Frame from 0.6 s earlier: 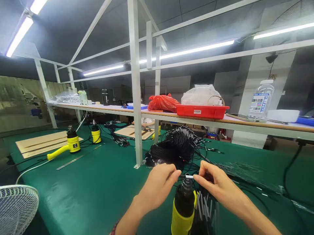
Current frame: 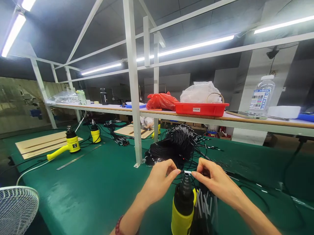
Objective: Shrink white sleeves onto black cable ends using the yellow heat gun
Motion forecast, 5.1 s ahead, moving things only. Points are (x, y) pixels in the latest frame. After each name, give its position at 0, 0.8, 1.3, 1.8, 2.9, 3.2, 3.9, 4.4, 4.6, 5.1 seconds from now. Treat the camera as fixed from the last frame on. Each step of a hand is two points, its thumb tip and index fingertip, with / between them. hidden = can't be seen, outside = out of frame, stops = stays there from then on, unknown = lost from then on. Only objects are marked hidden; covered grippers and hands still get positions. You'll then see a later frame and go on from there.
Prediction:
right hand: (192, 170)/(201, 177) (193, 171)/(195, 180) (194, 171)/(194, 178) (194, 172)/(194, 177) (194, 172)/(194, 179) (193, 173)/(195, 182) (228, 208)/(223, 206) (236, 200)/(229, 194) (228, 202)/(217, 192) (201, 184)/(206, 198)

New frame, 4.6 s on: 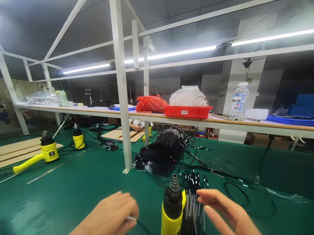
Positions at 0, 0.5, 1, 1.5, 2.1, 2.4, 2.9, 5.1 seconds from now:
black cable with white sleeve: hidden (178, 187) (175, 178) (175, 176) (175, 175) (174, 175) (174, 174) hidden
right hand: (212, 202)/(203, 193) (186, 187)/(192, 200) (179, 175)/(188, 184) (180, 174)/(187, 181) (182, 173)/(185, 184) (181, 173)/(185, 184) (182, 174)/(183, 182) (213, 202)/(211, 201)

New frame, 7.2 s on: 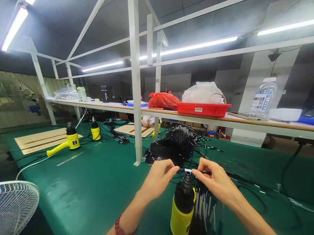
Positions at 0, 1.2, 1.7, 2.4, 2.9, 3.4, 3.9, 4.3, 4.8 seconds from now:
left hand: (179, 166)/(175, 177) (180, 164)/(177, 175) (179, 167)/(179, 169) (180, 165)/(180, 170) (181, 167)/(181, 173) (180, 168)/(184, 167) (181, 168)/(187, 169) (180, 167)/(181, 172) (179, 165)/(177, 174)
right hand: (193, 168)/(203, 176) (196, 169)/(197, 180) (195, 170)/(196, 177) (196, 170)/(196, 177) (197, 169)/(199, 181) (194, 168)/(196, 176) (196, 168)/(197, 176) (196, 169)/(198, 178) (195, 169)/(199, 181)

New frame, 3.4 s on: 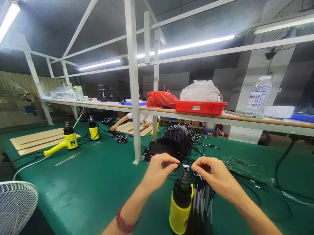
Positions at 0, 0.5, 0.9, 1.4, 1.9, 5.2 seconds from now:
left hand: (178, 165)/(181, 164) (178, 165)/(184, 165) (177, 164)/(178, 169) (176, 161)/(174, 170) (176, 158)/(170, 176) unknown
right hand: (191, 164)/(193, 172) (193, 165)/(193, 172) (193, 165)/(194, 174) (192, 166)/(196, 177) (193, 165)/(198, 181) (182, 221)/(177, 194)

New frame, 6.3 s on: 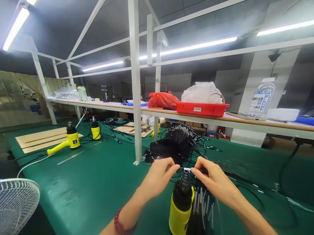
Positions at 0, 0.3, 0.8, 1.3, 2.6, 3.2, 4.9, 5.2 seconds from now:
black cable with white sleeve: hidden hidden hidden hidden hidden hidden (145, 192) (183, 176)
left hand: (179, 165)/(174, 175) (180, 165)/(176, 173) (179, 166)/(177, 169) (179, 163)/(175, 174) (177, 162)/(174, 176) (178, 164)/(177, 170) (144, 192)/(139, 197) (185, 178)/(179, 182)
right hand: (192, 166)/(198, 175) (192, 166)/(199, 175) (193, 167)/(195, 175) (194, 168)/(195, 176) (194, 169)/(195, 179) (193, 169)/(194, 176) (215, 200)/(210, 181) (193, 180)/(193, 190)

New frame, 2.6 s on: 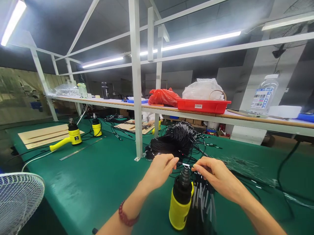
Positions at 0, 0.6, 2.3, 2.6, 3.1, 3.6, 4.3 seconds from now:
black cable with white sleeve: hidden hidden (147, 185) (184, 170) (188, 165) stops
left hand: (178, 157)/(175, 171) (178, 159)/(177, 165) (146, 185)/(141, 190) (186, 172)/(180, 176) (178, 160)/(171, 170) (177, 161)/(174, 167) (178, 157)/(176, 171)
right hand: (194, 164)/(195, 174) (194, 164)/(194, 171) (215, 193)/(210, 175) (193, 174)/(193, 184) (192, 161)/(199, 170) (192, 163)/(198, 169) (193, 162)/(195, 171)

